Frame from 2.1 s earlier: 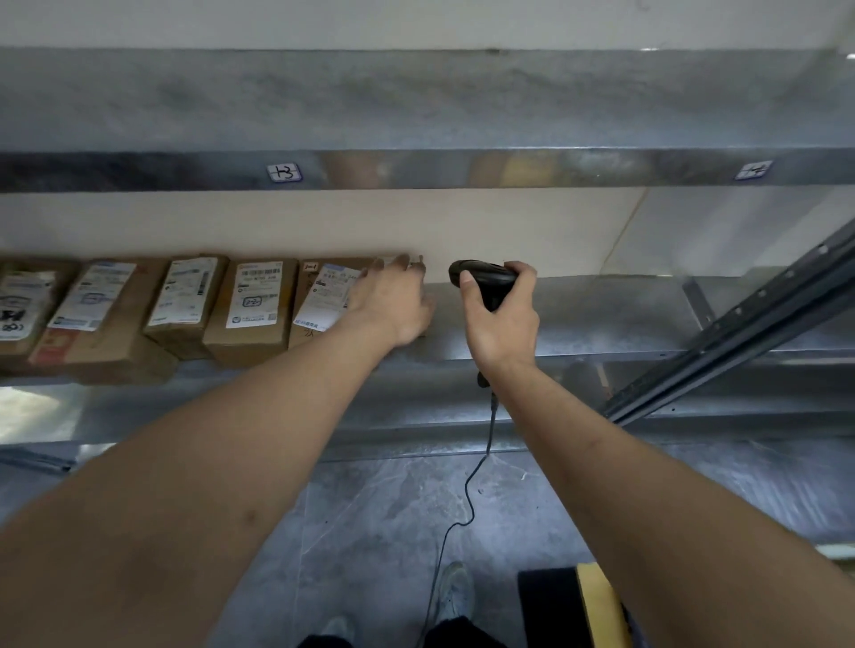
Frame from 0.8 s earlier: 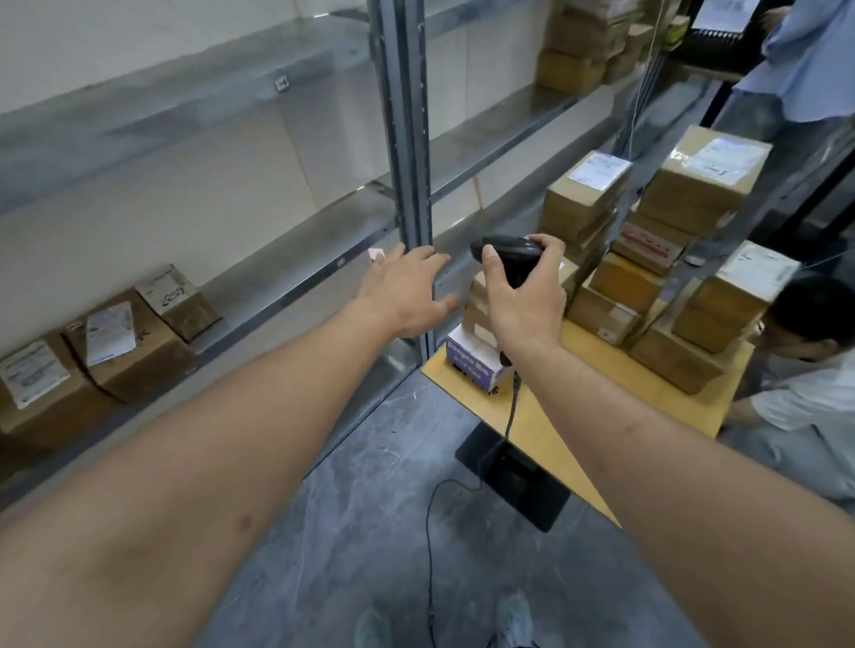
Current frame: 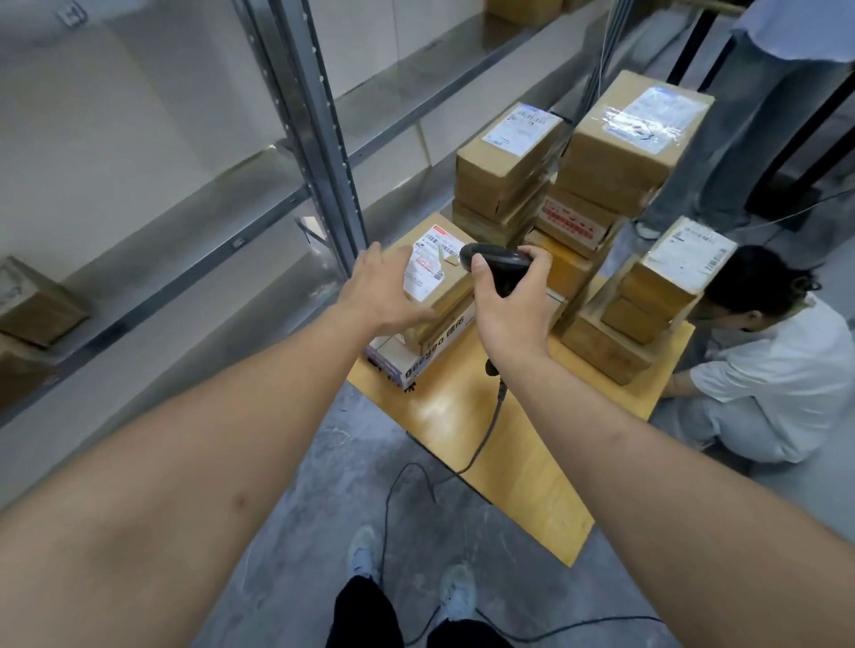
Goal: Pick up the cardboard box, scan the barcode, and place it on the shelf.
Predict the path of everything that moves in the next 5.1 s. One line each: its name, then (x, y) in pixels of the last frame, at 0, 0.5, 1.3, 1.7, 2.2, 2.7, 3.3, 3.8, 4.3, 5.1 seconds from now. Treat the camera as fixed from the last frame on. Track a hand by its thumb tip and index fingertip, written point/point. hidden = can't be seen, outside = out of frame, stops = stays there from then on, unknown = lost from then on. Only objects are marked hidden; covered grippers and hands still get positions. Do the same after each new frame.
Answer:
black corded barcode scanner: (500, 265) (489, 270) (478, 275) (462, 260) (363, 226) (114, 203) outside outside (39, 155) (95, 172)
brown cardboard box with red-marked white label: (433, 271) (408, 274) (419, 284) (404, 293) (291, 249) (108, 238) (13, 228) (15, 224) (87, 223) (112, 258)
left hand: (434, 315)/(407, 247) (438, 322)/(379, 270) (406, 308)/(381, 255) (390, 307)/(379, 252) (296, 303)/(238, 224) (110, 302)/(13, 219) outside outside (68, 247)/outside (93, 254)/(37, 233)
right hand: (483, 259)/(515, 249) (474, 264)/(504, 256) (463, 271)/(494, 263) (443, 257)/(477, 246) (339, 226)/(378, 205) (70, 206)/(125, 168) outside outside (4, 153)/(52, 136) (73, 176)/(102, 161)

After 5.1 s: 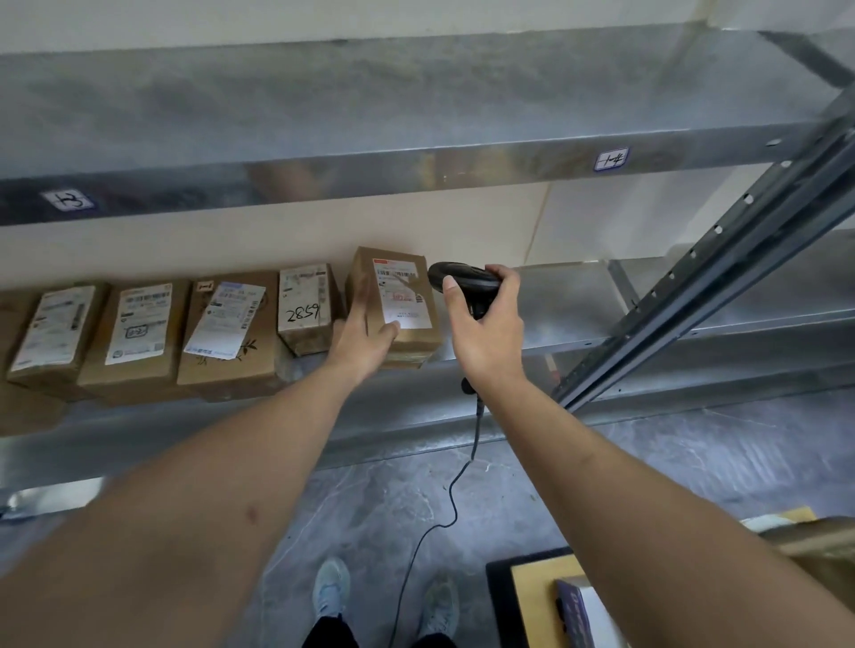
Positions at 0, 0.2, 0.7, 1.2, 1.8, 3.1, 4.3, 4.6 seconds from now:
black corded barcode scanner: (470, 283) (459, 287) (458, 284) (453, 291) (477, 419) outside outside outside
brown cardboard box with red-marked white label: (395, 302) (384, 301) (373, 299) stops
flat brown cardboard box with black lettering: outside outside outside outside outside outside (699, 618) (681, 566)
left hand: (396, 323)/(367, 274) (380, 320)/(366, 272) (401, 332)/(401, 291) (399, 325)/(388, 305) (407, 413)/(415, 357) outside outside/(687, 583) outside/(674, 543)
right hand: (453, 282)/(482, 270) (443, 285)/(472, 275) (442, 281)/(472, 273) (436, 287)/(469, 276) (452, 407)/(508, 404) outside outside outside

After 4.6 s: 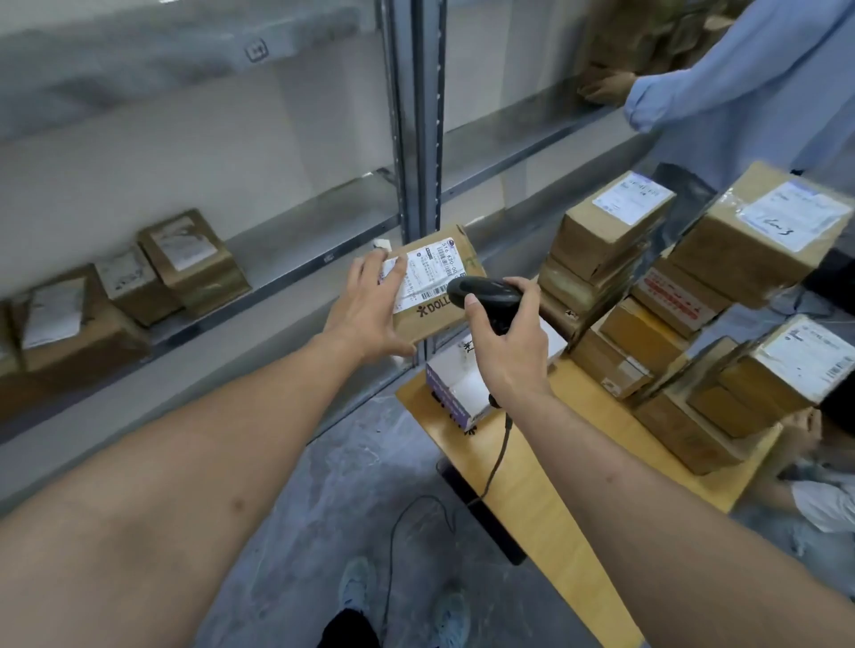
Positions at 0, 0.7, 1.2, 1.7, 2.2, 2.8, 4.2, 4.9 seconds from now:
black corded barcode scanner: (489, 299) (376, 231) (296, 203) (298, 176) (323, 178) (319, 191) (309, 216) (462, 340)
flat brown cardboard box with black lettering: (432, 281) (313, 223) (260, 204) (254, 196) (280, 215) (273, 236) (260, 242) (260, 242)
left hand: (424, 351)/(397, 251) (309, 301)/(268, 183) (268, 270)/(219, 178) (286, 219)/(235, 207) (313, 213)/(267, 218) (309, 247)/(282, 226) (276, 245)/(273, 237) (397, 357)/(396, 328)
right hand: (473, 298)/(499, 283) (354, 236)/(384, 201) (272, 205)/(305, 180) (280, 170)/(313, 161) (309, 174)/(331, 171) (305, 188)/(327, 185) (292, 208)/(323, 205) (448, 330)/(482, 333)

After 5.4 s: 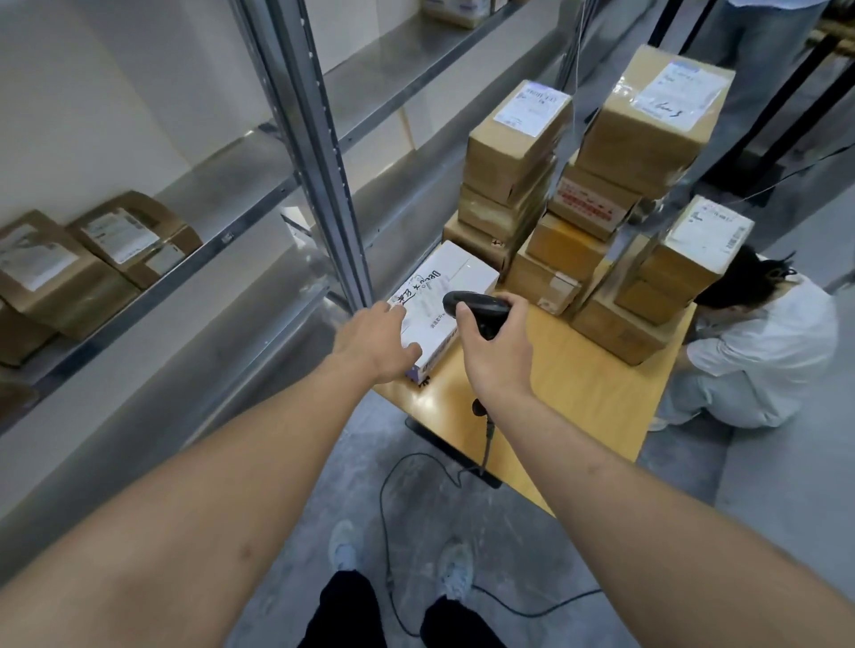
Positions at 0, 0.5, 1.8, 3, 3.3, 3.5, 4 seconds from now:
black corded barcode scanner: (481, 311) (478, 314) (460, 325) (451, 329) (429, 303) (416, 270) (312, 194)
white and purple box: (434, 299) (435, 299) hidden (400, 356) (367, 306) (327, 269) (214, 210)
right hand: (465, 305)/(491, 297) (465, 310)/(487, 305) (445, 322)/(470, 316) (435, 327)/(460, 315) (412, 302)/(438, 288) (399, 270)/(426, 260) (287, 181)/(331, 182)

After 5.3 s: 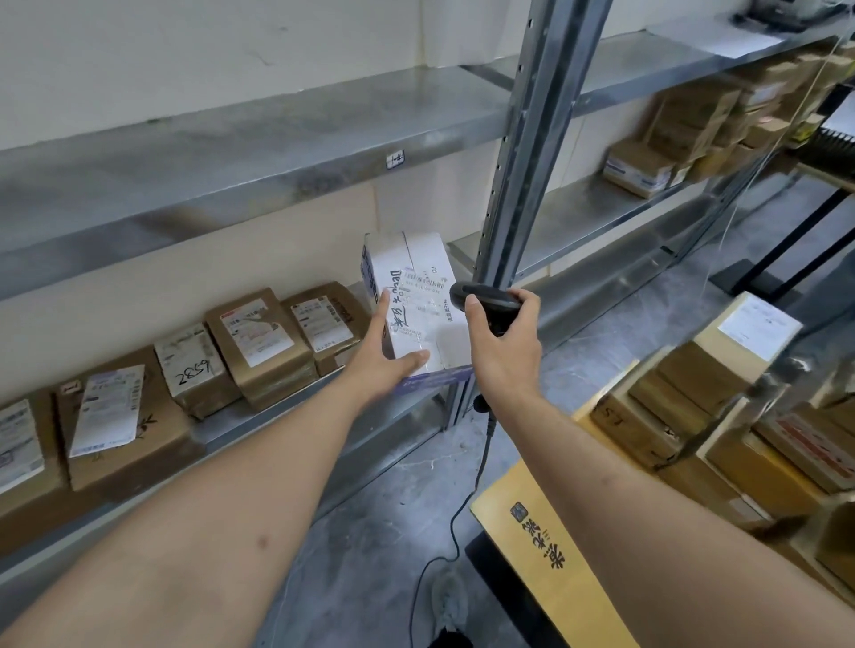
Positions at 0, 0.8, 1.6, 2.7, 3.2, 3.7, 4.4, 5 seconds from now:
black corded barcode scanner: (489, 303) (473, 287) (475, 274) (478, 284) (513, 390) outside outside outside
white and purple box: (417, 305) (397, 306) (392, 297) (395, 291) (399, 298) stops
left hand: (425, 356)/(384, 290) (428, 320)/(384, 281) (448, 321)/(412, 286) (423, 315)/(410, 291) (445, 393)/(445, 352) (626, 591)/(639, 505) outside outside
right hand: (477, 297)/(502, 292) (462, 281)/(479, 279) (464, 268)/(481, 267) (465, 276)/(488, 274) (497, 378)/(535, 380) outside outside outside

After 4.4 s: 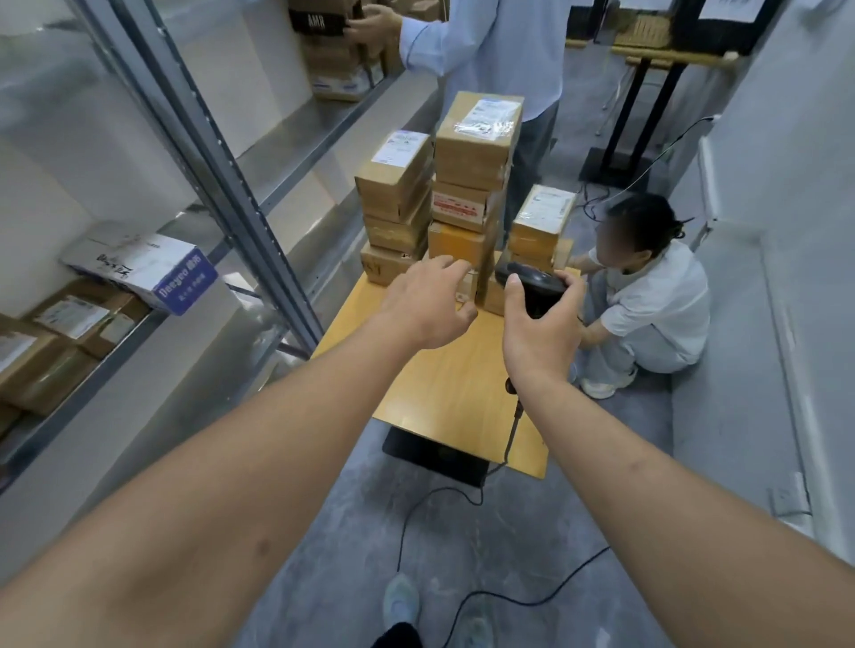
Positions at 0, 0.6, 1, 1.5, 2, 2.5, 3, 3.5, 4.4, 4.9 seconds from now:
black corded barcode scanner: (533, 285) (574, 237) (598, 241) (607, 245) (507, 288) (387, 367) (283, 430) (105, 477) outside hidden
small brown cardboard box with large white label: (542, 219) (542, 219) (549, 214) (542, 230) (436, 289) (295, 355) (198, 416) (35, 492) hidden hidden
left hand: (475, 300)/(466, 261) (529, 236)/(522, 209) (566, 226)/(541, 204) (564, 251)/(532, 223) (455, 336)/(425, 278) (314, 410)/(267, 343) (213, 487)/(141, 416) (97, 536)/outside unknown
right hand: (519, 277)/(551, 273) (563, 228)/(589, 230) (588, 232)/(612, 236) (597, 239)/(618, 241) (495, 291)/(511, 270) (375, 383)/(383, 340) (269, 455)/(277, 399) (69, 511)/(97, 437) unknown

